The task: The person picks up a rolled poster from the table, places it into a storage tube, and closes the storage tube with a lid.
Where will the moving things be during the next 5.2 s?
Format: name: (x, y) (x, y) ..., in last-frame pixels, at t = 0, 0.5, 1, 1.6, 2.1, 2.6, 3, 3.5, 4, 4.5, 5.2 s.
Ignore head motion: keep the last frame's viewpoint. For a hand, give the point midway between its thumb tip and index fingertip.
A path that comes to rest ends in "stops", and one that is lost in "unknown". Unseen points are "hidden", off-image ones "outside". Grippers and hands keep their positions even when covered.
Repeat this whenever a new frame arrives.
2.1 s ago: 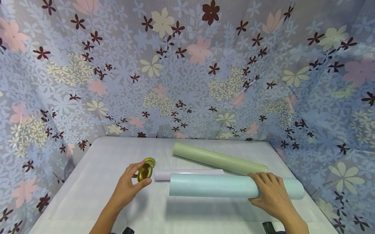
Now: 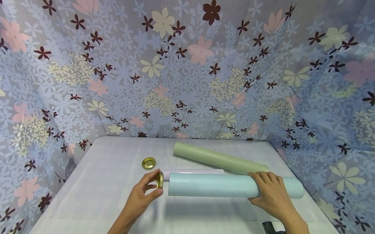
gold metal lid: (160, 181) (164, 182) stops
left hand: (167, 178) (170, 180) stops

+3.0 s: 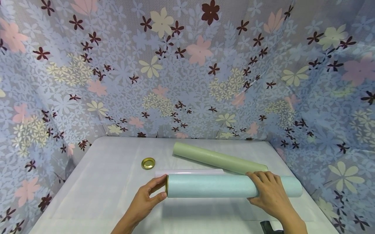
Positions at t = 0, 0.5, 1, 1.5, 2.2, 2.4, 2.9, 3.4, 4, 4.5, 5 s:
light blue storage tube: (234, 186) (234, 186) (234, 187) (234, 186) (233, 185) (233, 186) (234, 189) (233, 189) (233, 192) (231, 196) (229, 201)
left hand: (172, 183) (172, 182) (174, 181) (172, 182) (172, 182) (171, 181) (178, 184) (189, 188) (189, 191) (188, 195) (189, 198)
right hand: (251, 185) (250, 186) (251, 186) (250, 186) (250, 185) (250, 186) (250, 189) (247, 189) (248, 192) (245, 196) (245, 200)

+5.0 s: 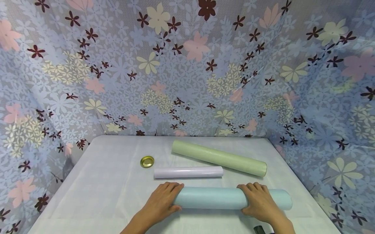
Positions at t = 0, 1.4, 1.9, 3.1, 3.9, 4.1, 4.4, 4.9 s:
left hand: (187, 195) (188, 196) (186, 196) (181, 178) (178, 165) (178, 164) (178, 164) (179, 167)
right hand: (244, 197) (241, 199) (240, 199) (241, 174) (240, 157) (240, 156) (239, 156) (237, 159)

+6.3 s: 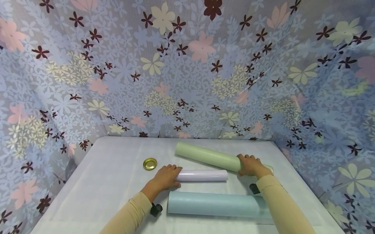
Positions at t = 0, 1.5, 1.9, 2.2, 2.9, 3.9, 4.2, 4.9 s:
light green storage tube: (224, 161) (225, 158) (227, 158) (228, 159) (232, 156) (233, 153) (236, 153) (241, 154)
white rolled poster: (192, 175) (191, 171) (189, 170) (189, 170) (184, 168) (173, 166) (170, 165) (162, 166)
left hand: (186, 176) (183, 171) (181, 170) (180, 169) (174, 168) (164, 167) (162, 166) (154, 167)
right hand: (242, 165) (243, 161) (246, 161) (247, 161) (251, 159) (254, 156) (257, 155) (262, 157)

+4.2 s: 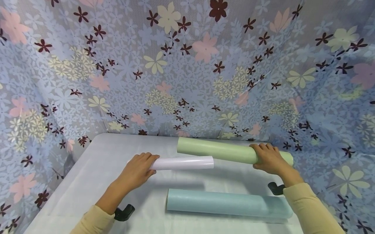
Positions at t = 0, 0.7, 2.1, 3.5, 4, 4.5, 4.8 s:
light green storage tube: (235, 153) (240, 154) (251, 156) (252, 158) stops
white rolled poster: (171, 163) (163, 164) (147, 160) (139, 155) (140, 155) stops
left hand: (163, 164) (155, 165) (138, 161) (132, 158) (132, 158) stops
right hand: (255, 156) (261, 157) (271, 158) (274, 160) stops

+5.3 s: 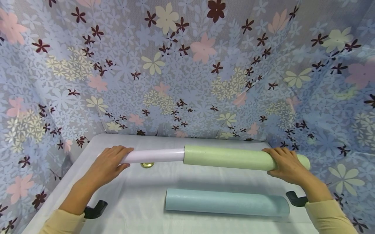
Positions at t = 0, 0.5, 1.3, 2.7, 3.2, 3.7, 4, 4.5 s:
light green storage tube: (247, 159) (245, 159) (243, 159) (238, 159) (236, 159) (233, 159) stops
white rolled poster: (145, 156) (150, 155) (158, 155) (170, 156) (170, 157) (167, 158) stops
left hand: (137, 158) (141, 156) (149, 156) (164, 157) (170, 157) (173, 158) stops
right hand: (268, 161) (267, 160) (265, 161) (260, 161) (259, 161) stops

